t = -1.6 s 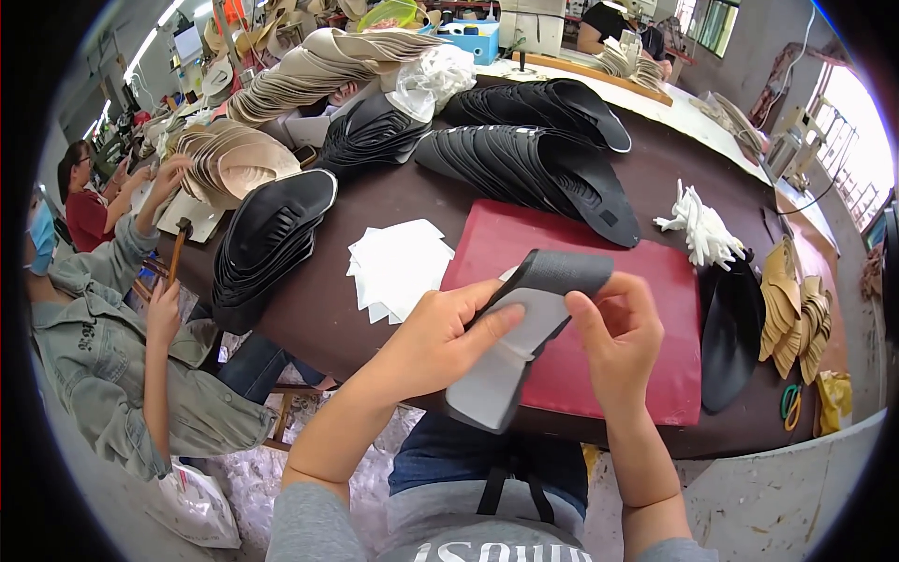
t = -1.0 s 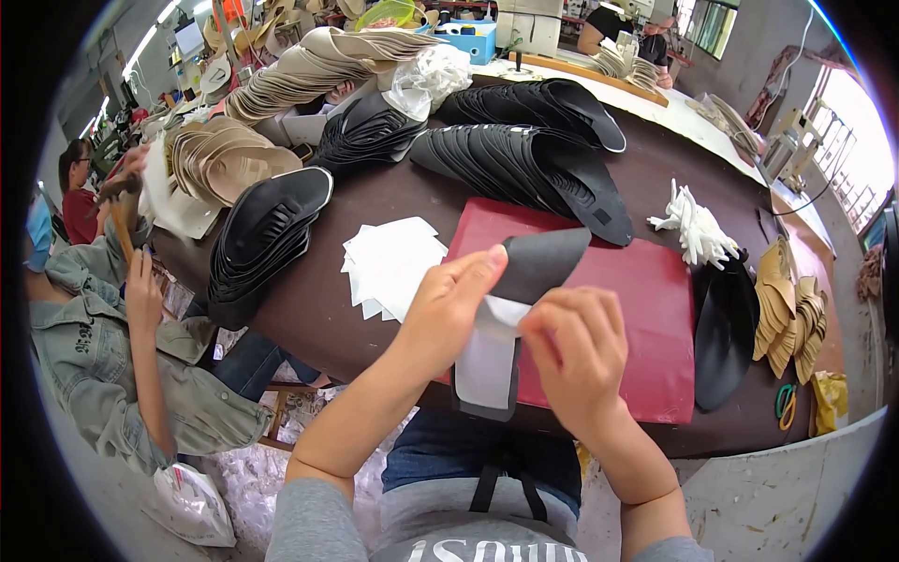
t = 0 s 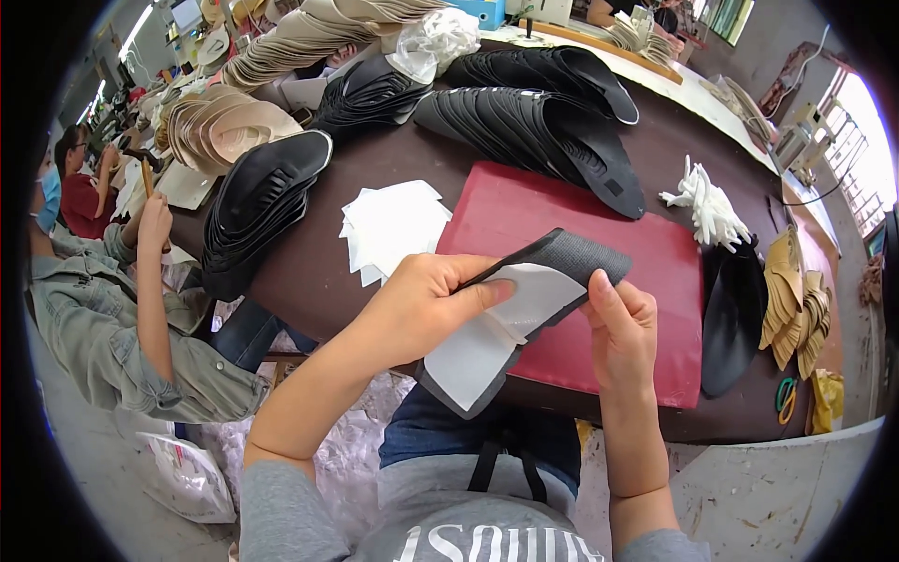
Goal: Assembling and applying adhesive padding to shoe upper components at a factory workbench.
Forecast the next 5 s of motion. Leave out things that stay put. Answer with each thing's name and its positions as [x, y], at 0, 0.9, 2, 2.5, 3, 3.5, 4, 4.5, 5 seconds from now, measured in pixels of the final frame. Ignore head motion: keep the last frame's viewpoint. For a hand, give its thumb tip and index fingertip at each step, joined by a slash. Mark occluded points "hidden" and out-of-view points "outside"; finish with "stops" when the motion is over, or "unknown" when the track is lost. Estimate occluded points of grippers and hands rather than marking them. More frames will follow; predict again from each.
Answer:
black shoe upper with white toe cap: [534, 288] [551, 256] [422, 266] [499, 240] [556, 222] [557, 239] [549, 264] [501, 270] [559, 262]
white adhesive heel patch: [499, 330] [532, 262] [454, 268] [506, 319] [549, 283] [546, 289] [544, 279] hidden hidden
left hand: [506, 297]/[512, 286] [483, 298]/[484, 253] [408, 240]/[425, 227] [481, 175]/[527, 211] [530, 198]/[552, 223] [557, 252]/[561, 253] [499, 219]/[526, 207] [537, 255]/[558, 246] [559, 266]/[575, 254]
right hand: [599, 283]/[579, 300] [572, 296]/[567, 298] [507, 317]/[505, 291] [516, 272]/[499, 257] [603, 222]/[595, 229] [623, 214]/[616, 220] [602, 251]/[599, 237] [630, 263]/[629, 247] [621, 252]/[617, 249]

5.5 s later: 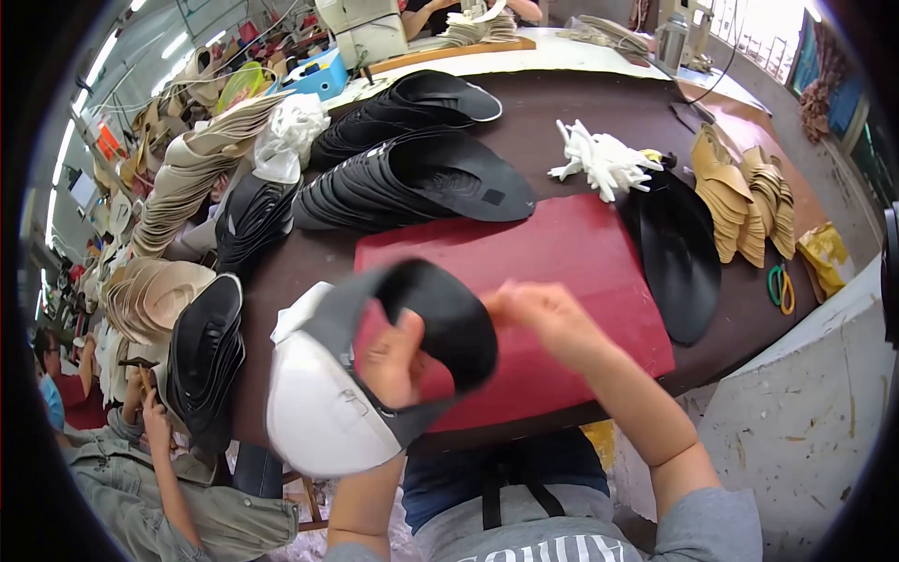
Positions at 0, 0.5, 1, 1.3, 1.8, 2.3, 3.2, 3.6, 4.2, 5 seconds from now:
black shoe upper with white toe cap: [379, 365] [530, 287] [530, 287] [530, 287] [530, 287] [530, 287] [521, 313] [524, 301] [508, 315] [433, 341]
white adhesive heel patch: hidden hidden hidden [453, 357] [453, 357] [469, 362] [496, 369] [499, 366] [503, 364] [461, 338]
white foam padding strip: hidden hidden hidden hidden [608, 166] [553, 245] [505, 319] [515, 305] [516, 315] [458, 310]
left hand: [387, 314]/[410, 338] [448, 373]/[462, 348] [494, 314]/[504, 277] [543, 259]/[550, 235] [567, 187]/[565, 164] [511, 279]/[528, 246] [481, 329]/[504, 307] [502, 325]/[507, 300] [489, 335]/[493, 309] [464, 390]/[457, 350]
right hand: [507, 286]/[481, 297] [593, 172]/[596, 167] [598, 165]/[599, 161] [610, 167]/[610, 163] [604, 165]/[602, 159] [579, 245]/[574, 230] [530, 319]/[539, 299] [533, 312]/[540, 292] [537, 307]/[547, 294] [497, 313]/[500, 282]

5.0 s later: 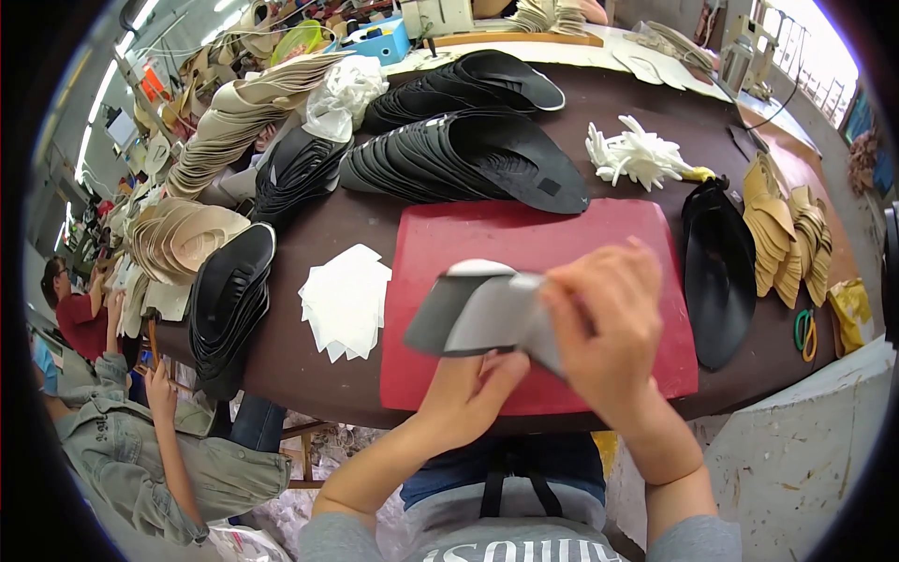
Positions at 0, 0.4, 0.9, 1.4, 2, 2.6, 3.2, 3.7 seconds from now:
black shoe upper with white toe cap: [485, 312] [550, 341] [553, 289] [519, 328] stops
white adhesive heel patch: [503, 316] [480, 321] [488, 231] [488, 231] [488, 231] [488, 231] [488, 231] hidden
black shoe lining piece: [719, 274] [719, 274] [719, 274] [708, 286] [666, 241] [526, 328] [526, 332] [540, 319]
left hand: [509, 366]/[509, 325] [482, 305]/[515, 276] [599, 358]/[612, 344] [691, 289]/[669, 283] [637, 209]/[637, 193] [486, 350]/[474, 319] [478, 355]/[466, 334] [556, 403]/[562, 361]
right hand: [564, 290]/[573, 260] [604, 351]/[595, 351] [708, 274]/[716, 266] [731, 303]/[742, 302] [704, 244]/[698, 249] [570, 349]/[571, 330] [573, 352]/[577, 334] [593, 314]/[593, 297]

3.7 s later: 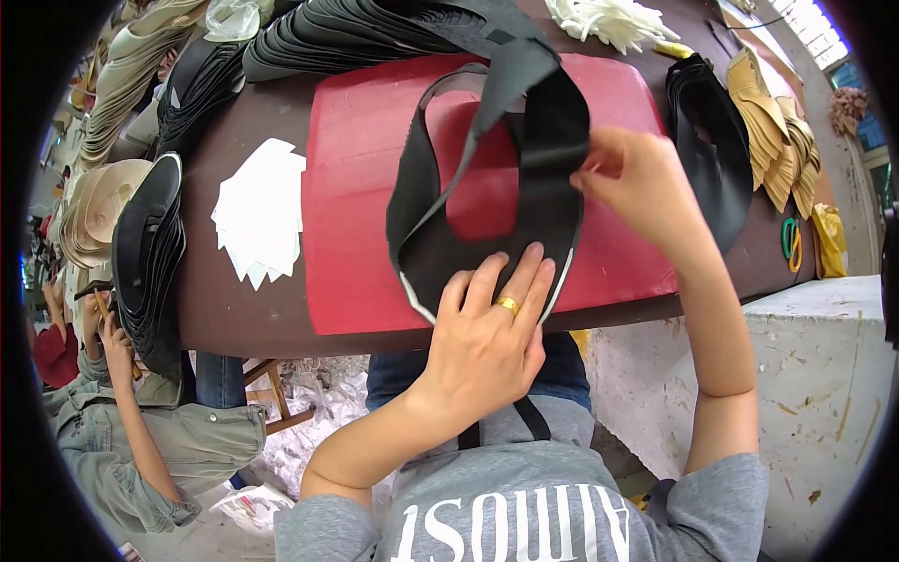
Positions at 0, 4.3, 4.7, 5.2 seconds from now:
black shoe upper with white toe cap: [471, 218] [443, 202] [371, 211] [350, 209]
black shoe lining piece: [499, 204] [442, 229] [367, 229] [343, 215]
left hand: [539, 330]/[542, 266] [343, 240]/[349, 227] [355, 282]/[345, 233] [347, 270]/[331, 215]
right hand: [583, 192]/[579, 167] [527, 238]/[496, 205] [450, 233]/[428, 212] [433, 214]/[410, 202]

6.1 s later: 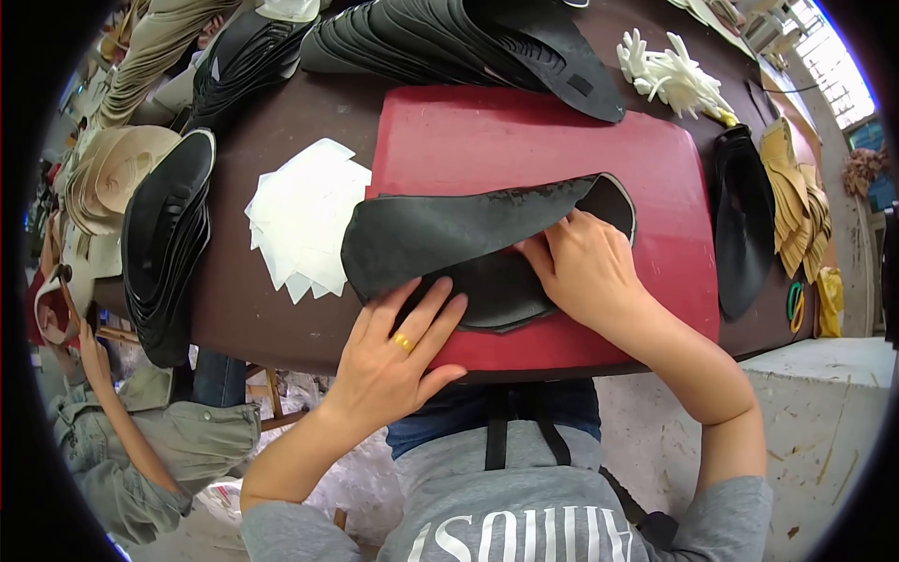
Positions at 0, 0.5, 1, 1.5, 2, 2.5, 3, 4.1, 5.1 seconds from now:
black shoe upper with white toe cap: [485, 246] [496, 232] [515, 218] [575, 209] [640, 273] [560, 193] [500, 195] [135, 115] hidden
black shoe lining piece: [492, 278] [496, 263] [517, 237] [587, 201] [662, 283] [566, 177] [501, 171] [127, 111] hidden
stack of lined black shoe uppers: [167, 242] [167, 242] [167, 242] [167, 242] [167, 242] [167, 242] [167, 242] [167, 242] outside
left hand: [468, 370]/[458, 302] [493, 351]/[473, 282] [501, 354]/[512, 301] [474, 174]/[464, 185] [559, 365]/[557, 338] [501, 402]/[510, 392] [460, 368]/[464, 351] [116, 288]/[111, 268] unknown
right hand: [505, 259]/[542, 229] [502, 231]/[549, 214] [558, 328]/[561, 279] [723, 235]/[714, 212] [804, 281]/[812, 228] [628, 375]/[617, 363] [572, 347]/[560, 330] [641, 399]/[643, 376] [682, 202]/[680, 186]

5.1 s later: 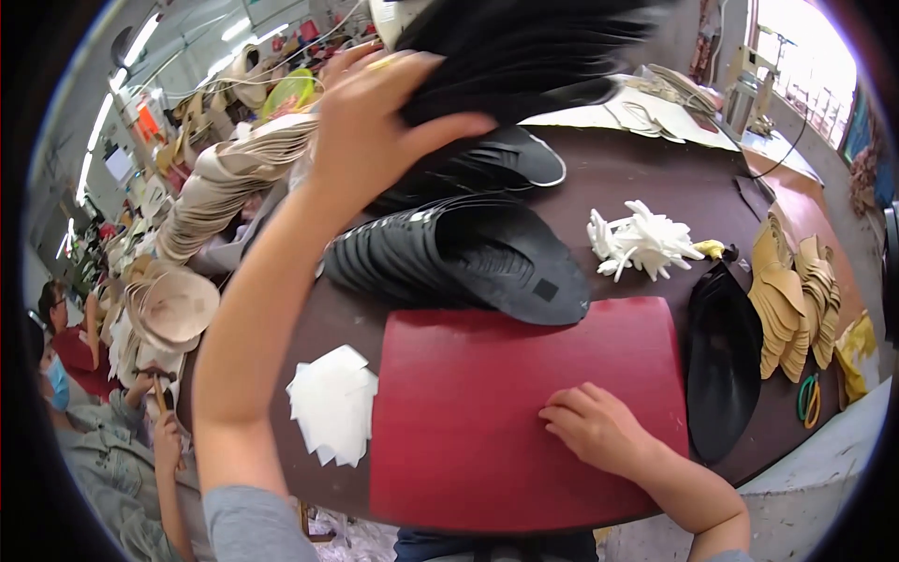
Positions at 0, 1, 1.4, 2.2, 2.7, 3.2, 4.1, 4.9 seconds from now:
stack of lined black shoe uppers: [513, 59] [495, 155] stops
black shoe upper with white toe cap: [513, 264] [518, 254] [576, 405] [520, 406] stops
left hand: [476, 132]/[437, 75] [436, 304]/[448, 259] [423, 544]/[402, 471] [282, 460]/[281, 452] [277, 457]/[279, 446] [225, 424]/[217, 403] [288, 461]/[287, 455] [294, 458]/[293, 454]
right hand: [551, 427]/[549, 417] [564, 298]/[549, 283] [501, 363]/[478, 341] [321, 457]/[306, 439] [328, 453]/[310, 435] [326, 471]/[320, 444] stops

